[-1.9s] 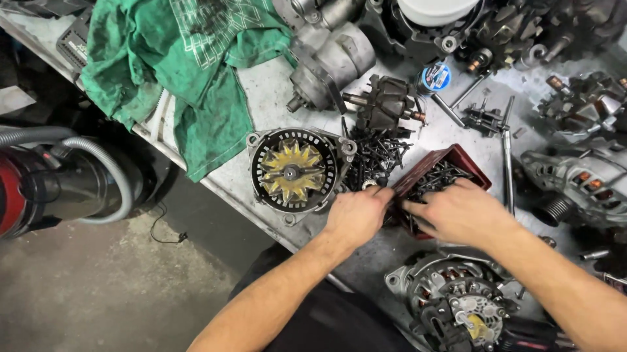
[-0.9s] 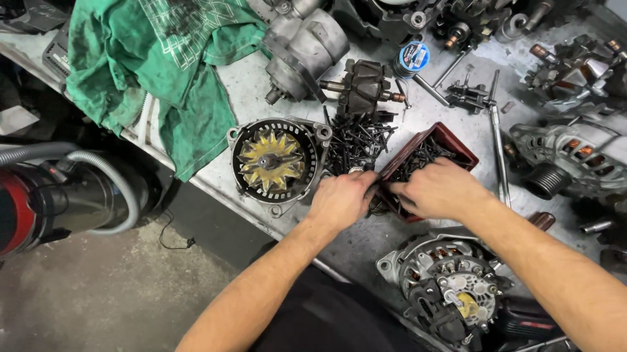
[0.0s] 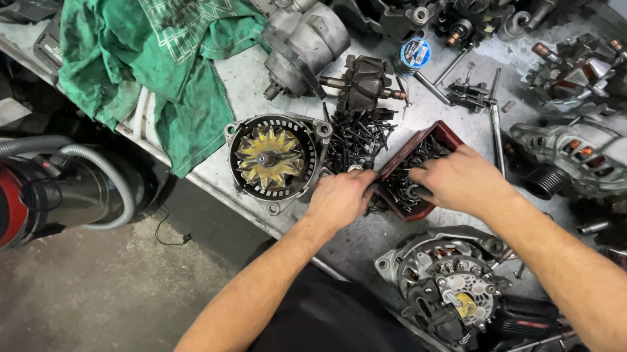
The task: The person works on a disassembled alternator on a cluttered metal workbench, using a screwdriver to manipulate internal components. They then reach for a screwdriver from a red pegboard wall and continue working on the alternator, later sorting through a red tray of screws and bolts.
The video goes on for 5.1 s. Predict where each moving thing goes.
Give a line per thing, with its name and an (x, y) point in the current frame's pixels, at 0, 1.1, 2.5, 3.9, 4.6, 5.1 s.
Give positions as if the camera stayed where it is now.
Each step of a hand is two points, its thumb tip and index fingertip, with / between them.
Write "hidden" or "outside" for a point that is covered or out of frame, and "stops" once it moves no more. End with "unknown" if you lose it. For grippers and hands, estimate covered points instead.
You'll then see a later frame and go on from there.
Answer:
left hand: (372, 189)/(369, 185) (372, 190)/(370, 184) (391, 216)/(394, 201) (388, 219)/(407, 192) (367, 215)/(385, 193) (382, 227)/(393, 205)
right hand: (421, 193)/(423, 178) (424, 194)/(429, 182) (449, 181)/(432, 164) (426, 176)/(443, 144) (430, 194)/(438, 187) (425, 197)/(431, 184)

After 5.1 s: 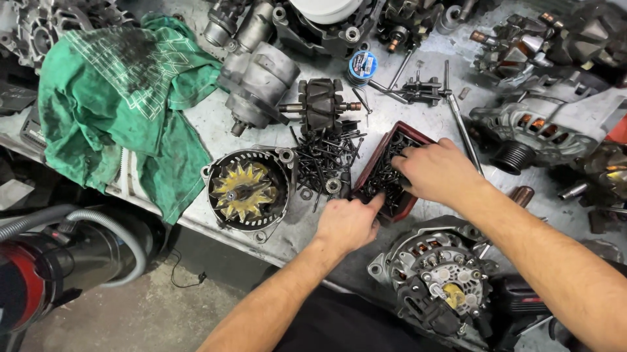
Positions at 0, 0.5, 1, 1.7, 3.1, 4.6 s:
left hand: (371, 221)/(378, 197) (360, 222)/(370, 200) (361, 218)/(370, 197) (381, 212)/(381, 194) (358, 221)/(361, 193) (386, 216)/(389, 207)
right hand: (406, 183)/(409, 169) (411, 178)/(412, 165) (413, 178)/(412, 169) (421, 165)/(426, 152) (385, 190)/(393, 184) (403, 208)/(398, 213)

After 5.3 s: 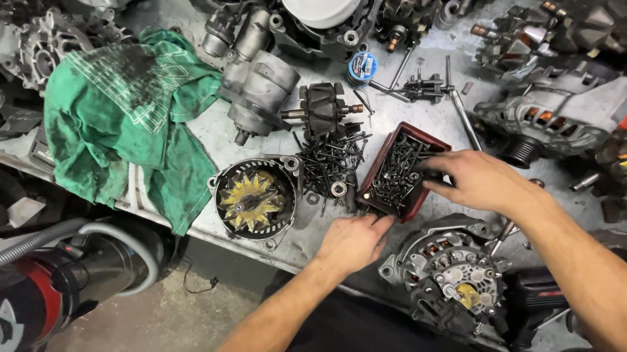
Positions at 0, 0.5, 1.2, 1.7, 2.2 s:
left hand: (380, 236)/(388, 214) (381, 230)/(398, 203) (365, 208)/(377, 182) (364, 210)/(375, 196) (369, 211)/(379, 199)
right hand: (433, 186)/(425, 167) (432, 198)/(425, 179) (426, 207)/(435, 199) (429, 208)/(434, 195) (428, 209)/(430, 192)

